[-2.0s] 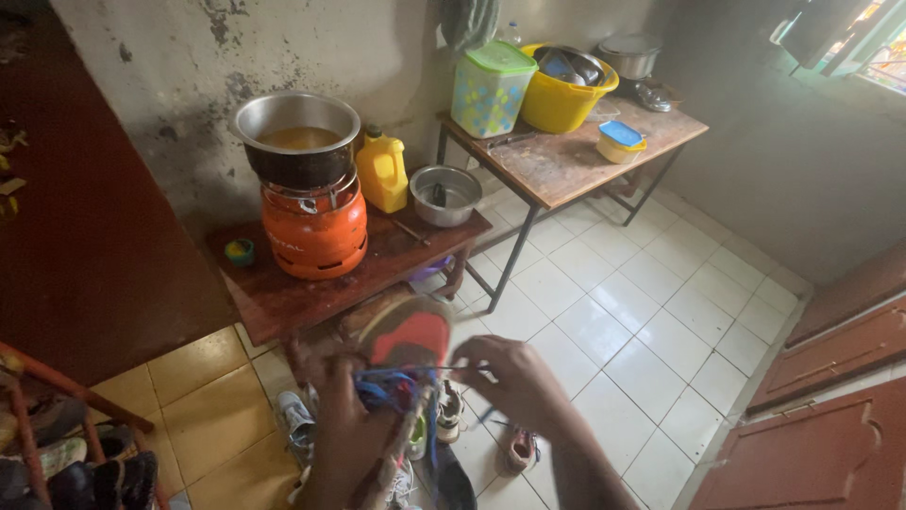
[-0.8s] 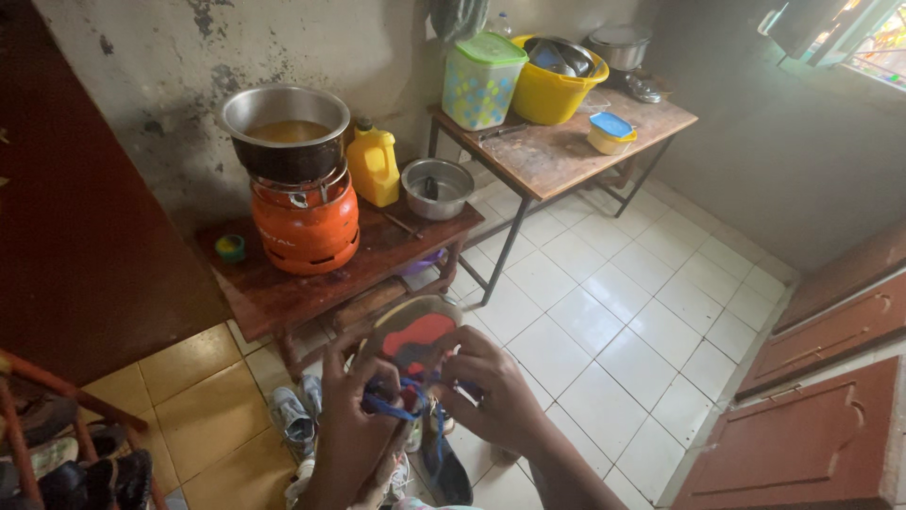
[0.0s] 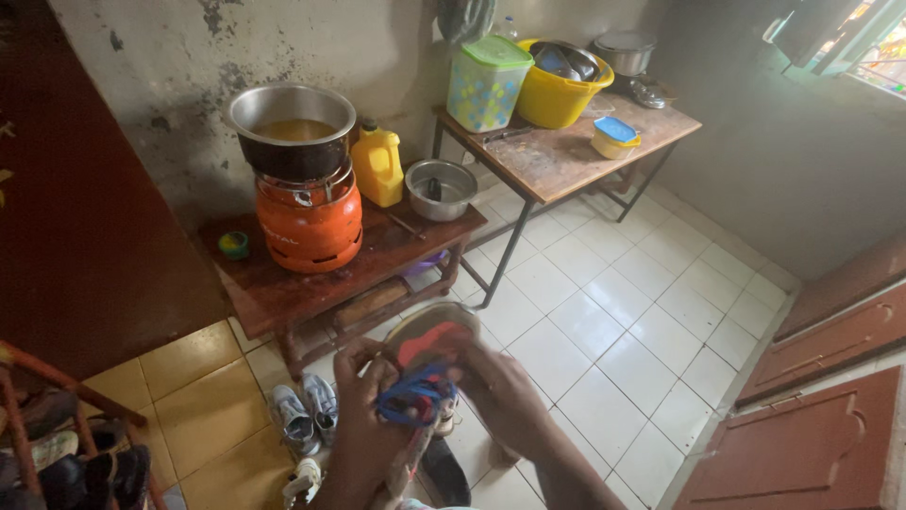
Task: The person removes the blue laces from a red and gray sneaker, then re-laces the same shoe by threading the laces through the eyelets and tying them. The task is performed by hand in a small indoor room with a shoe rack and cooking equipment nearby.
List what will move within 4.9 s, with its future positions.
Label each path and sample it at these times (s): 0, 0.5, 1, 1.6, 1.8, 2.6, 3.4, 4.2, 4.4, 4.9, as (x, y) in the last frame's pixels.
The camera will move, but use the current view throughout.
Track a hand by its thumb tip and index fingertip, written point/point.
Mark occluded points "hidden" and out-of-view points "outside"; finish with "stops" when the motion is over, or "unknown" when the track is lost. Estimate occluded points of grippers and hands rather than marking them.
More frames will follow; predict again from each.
red and gray sneaker: (419, 361) (412, 360) (403, 357) (399, 355) (398, 354) (375, 352) (373, 357) (375, 344) stops
blue shoelace: (412, 391) (398, 389) (407, 383) (376, 382) (384, 382) (397, 434) (412, 399) (406, 347) (406, 342) (415, 409)
left hand: (427, 400)/(404, 356) (419, 395)/(393, 347) (395, 394)/(375, 374) (405, 386)/(354, 342) (405, 390)/(353, 335) (368, 376)/(338, 336) (368, 379)/(347, 351) (384, 377)/(346, 340) (386, 384)/(341, 340) (398, 373)/(346, 345)
right hand: (450, 371)/(439, 351) (431, 403)/(423, 384) (491, 357)/(481, 347) (405, 394)/(400, 375) (418, 400)/(411, 388) (450, 423)/(431, 411) (449, 394)/(451, 365) (387, 370)/(389, 353) (386, 369)/(391, 354) (403, 359)/(391, 347)

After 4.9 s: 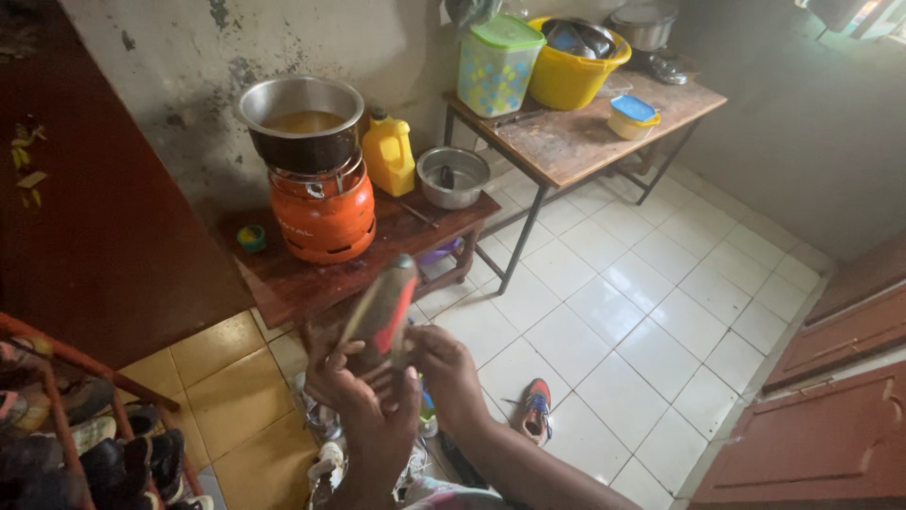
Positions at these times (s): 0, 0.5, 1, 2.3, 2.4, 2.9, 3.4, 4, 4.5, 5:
red and gray sneaker: (379, 337) (381, 355) (382, 355) (403, 355) (404, 356) (401, 357) (403, 367) (407, 372) (403, 374) (391, 371)
blue shoelace: (425, 399) (421, 401) (415, 417) (444, 430) (431, 341) (430, 340) (451, 448) (452, 451) (444, 443) (420, 348)
left hand: (405, 364)/(353, 337) (372, 334)/(348, 305) (382, 337)/(355, 306) (403, 340)/(373, 304) (402, 340)/(373, 304) (402, 337)/(371, 304) (403, 343)/(368, 311) (409, 358)/(371, 322) (400, 355)/(367, 324) (383, 352)/(352, 324)
right hand: (411, 350)/(399, 339) (400, 366)/(394, 366) (406, 373)/(397, 359) (417, 372)/(401, 368) (416, 375)/(399, 367) (421, 375)/(404, 365) (417, 370)/(405, 367) (415, 373)/(403, 369) (428, 375)/(408, 362) (417, 389)/(425, 366)

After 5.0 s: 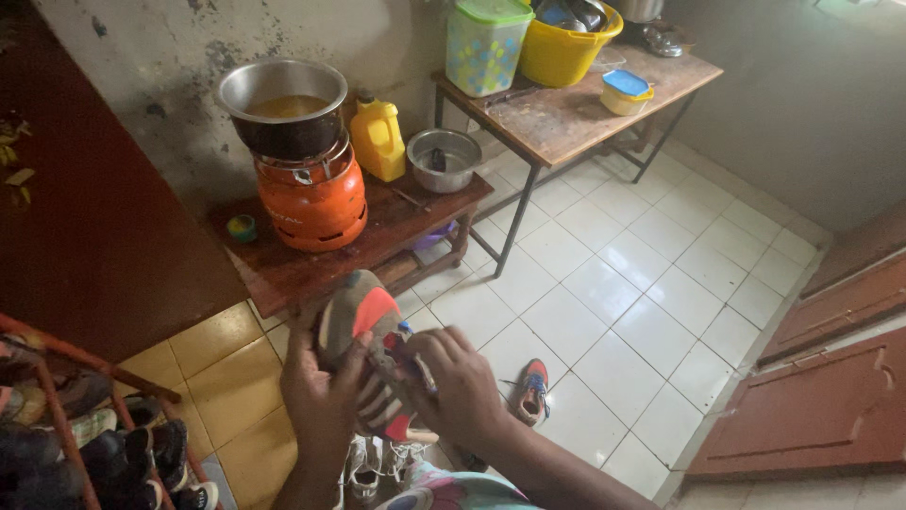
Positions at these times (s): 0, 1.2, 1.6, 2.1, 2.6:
blue shoelace: (403, 330) (413, 392) (451, 344) (370, 357) (397, 382)
left hand: (366, 336)/(334, 309) (370, 341)/(341, 310) (350, 334)/(324, 308) (354, 335)/(325, 309) (340, 337)/(309, 299)
right hand: (402, 372)/(409, 348) (408, 368)/(404, 361) (633, 301)/(623, 289) (374, 384)/(373, 372) (404, 351)/(408, 335)

